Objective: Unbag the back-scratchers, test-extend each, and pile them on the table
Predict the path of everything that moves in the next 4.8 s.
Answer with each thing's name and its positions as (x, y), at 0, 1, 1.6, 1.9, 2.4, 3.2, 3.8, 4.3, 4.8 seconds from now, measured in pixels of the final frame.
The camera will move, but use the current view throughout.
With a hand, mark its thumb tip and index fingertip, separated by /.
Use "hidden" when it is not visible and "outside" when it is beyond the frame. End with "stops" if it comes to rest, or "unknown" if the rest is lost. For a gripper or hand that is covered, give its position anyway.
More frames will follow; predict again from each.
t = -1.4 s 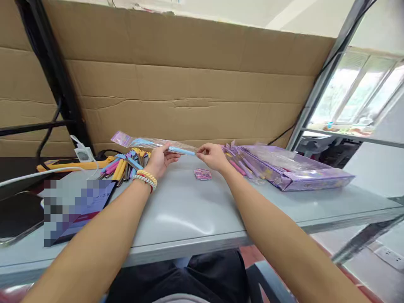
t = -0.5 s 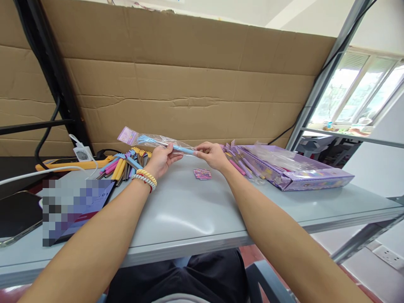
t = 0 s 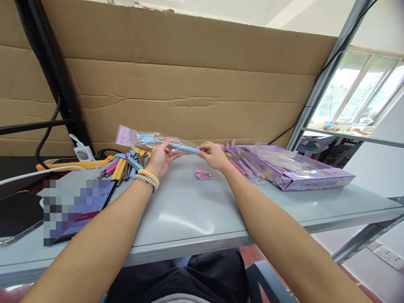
blue telescopic back-scratcher: (170, 145) (194, 142) (199, 140) (203, 145) (202, 155) (198, 163) stops
clear plastic sleeve bag: (158, 141) (177, 144) (167, 138) (148, 139) (163, 138) (174, 145) (181, 207) (174, 225) (164, 225)
small purple label card: (126, 136) (146, 132) (130, 131) (112, 132) (127, 130) (143, 132) (184, 146) (191, 157) (190, 160)
left hand: (170, 137)/(173, 143) (168, 140)/(168, 141) (152, 139)/(152, 138) (138, 138)/(139, 138) (152, 134)/(152, 137) (166, 139)/(166, 142) (187, 164)/(184, 165) (195, 162)/(192, 165) (193, 164)/(189, 169)
right hand: (197, 152)/(196, 153) (216, 140)/(219, 144) (216, 143)/(220, 145) (217, 145)/(222, 148) (213, 152)/(219, 153) (209, 163)/(209, 159) (198, 150)/(197, 151) (194, 162)/(194, 156) (196, 160)/(192, 150)

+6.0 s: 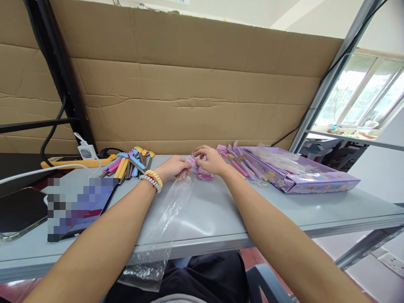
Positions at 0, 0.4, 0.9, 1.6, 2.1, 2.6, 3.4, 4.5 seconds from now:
clear plastic sleeve bag: (164, 221) (171, 215) (177, 211) (177, 211) (178, 210) (194, 188) (182, 124) (246, 135)
small purple label card: (191, 161) (198, 158) (204, 165) (203, 174) stops
left hand: (196, 166)/(190, 171) (199, 165)/(189, 171) (189, 160)/(185, 166) (190, 162)/(187, 168) (189, 161)/(186, 167) (180, 145)/(178, 154) (181, 142)/(180, 147) (191, 157)/(189, 162)
right hand: (197, 161)/(194, 161) (199, 151)/(202, 154) (203, 161)/(208, 162) (208, 173)/(204, 166) (205, 165)/(203, 163) (190, 169)/(195, 170) (196, 156)/(198, 158) (247, 138)/(247, 130)

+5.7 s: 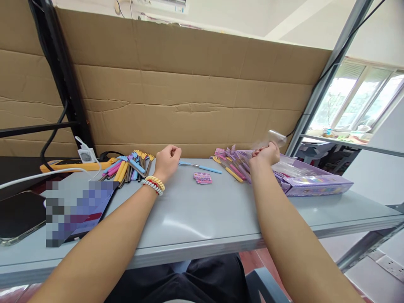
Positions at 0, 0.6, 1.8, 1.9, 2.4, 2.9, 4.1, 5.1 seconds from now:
clear plastic sleeve bag: (270, 140) (220, 166) (185, 156) (185, 158) (199, 121) (254, 128) (282, 162) (282, 162)
left hand: (179, 150)/(179, 156) (194, 157)/(193, 155) (162, 151)/(154, 146) (161, 152)/(155, 147) (150, 135)/(147, 140) (157, 144)/(154, 146) (164, 150)/(162, 151) (179, 175)/(178, 176)
right hand: (268, 143)/(269, 143) (213, 156)/(221, 161) (210, 158)/(214, 159) (210, 162)/(213, 161) (222, 146)/(225, 142) (248, 143)/(250, 140) (283, 139)/(270, 144) (207, 171)/(207, 171)

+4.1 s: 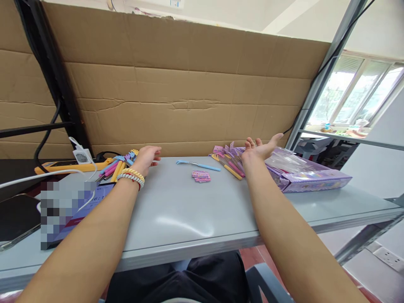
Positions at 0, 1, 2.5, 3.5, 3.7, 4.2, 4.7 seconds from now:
blue telescopic back-scratcher: (199, 165) (196, 164) (194, 153) (219, 145) (218, 146) (215, 142) (213, 147)
left hand: (162, 148)/(159, 150) (177, 174)/(176, 175) (193, 158)/(192, 164) (142, 147)/(147, 146) (141, 150)/(145, 147) (137, 147)/(142, 143) (137, 144)/(140, 144)
right hand: (281, 135)/(268, 140) (206, 169)/(206, 169) (198, 139)/(195, 149) (321, 144)/(302, 146) (319, 142)/(300, 144) (310, 137)/(299, 139) (313, 145)/(298, 143)

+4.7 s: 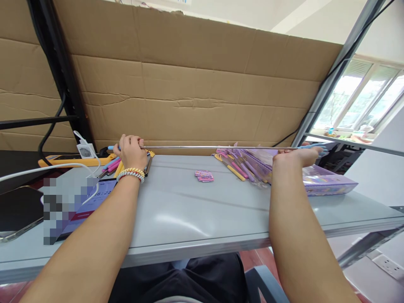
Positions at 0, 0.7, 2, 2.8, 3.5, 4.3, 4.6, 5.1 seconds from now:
blue telescopic back-scratcher: (220, 147) (212, 141) (202, 150) (213, 156) (218, 154) (215, 154) (208, 146) (215, 150)
left hand: (141, 141)/(144, 141) (157, 139)/(156, 139) (196, 156)/(196, 155) (216, 168)/(210, 169) (217, 164)/(201, 176) (217, 161)/(201, 174) (212, 160)/(201, 163) (213, 160)/(207, 165)
right hand: (320, 149)/(305, 146) (295, 135)/(280, 137) (203, 138)/(203, 150) (207, 141)/(222, 151) (211, 141)/(227, 149) (246, 129)/(222, 140) (235, 127)/(214, 138) (197, 146)/(201, 149)

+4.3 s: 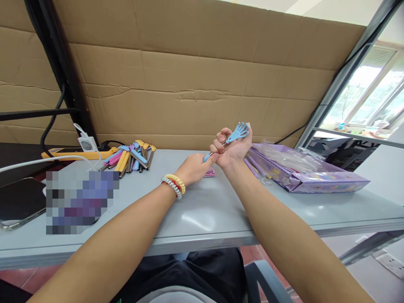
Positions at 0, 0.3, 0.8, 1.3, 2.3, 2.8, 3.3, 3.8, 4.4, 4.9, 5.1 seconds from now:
blue telescopic back-scratcher: (218, 148) (211, 140) (217, 144) (221, 143) (219, 144) (217, 142) (227, 140) (234, 136) (220, 140) stops
left hand: (219, 156)/(202, 168) (214, 154)/(203, 157) (215, 155)/(209, 160) (214, 154)/(201, 163) (218, 167)/(197, 165) (212, 157)/(207, 165) (209, 164)/(190, 165) (184, 148)/(187, 145) (193, 151)/(196, 143) (194, 153)/(198, 145) (191, 153)/(195, 147)
right hand: (251, 121)/(226, 133) (239, 120)/(217, 132) (199, 139)/(203, 143) (209, 134)/(215, 140) (211, 133)/(217, 141) (196, 143)/(207, 149) (230, 119)/(230, 143) (242, 124)/(229, 139) (217, 129)/(211, 146) (215, 128)/(208, 147) (215, 128)/(210, 143)

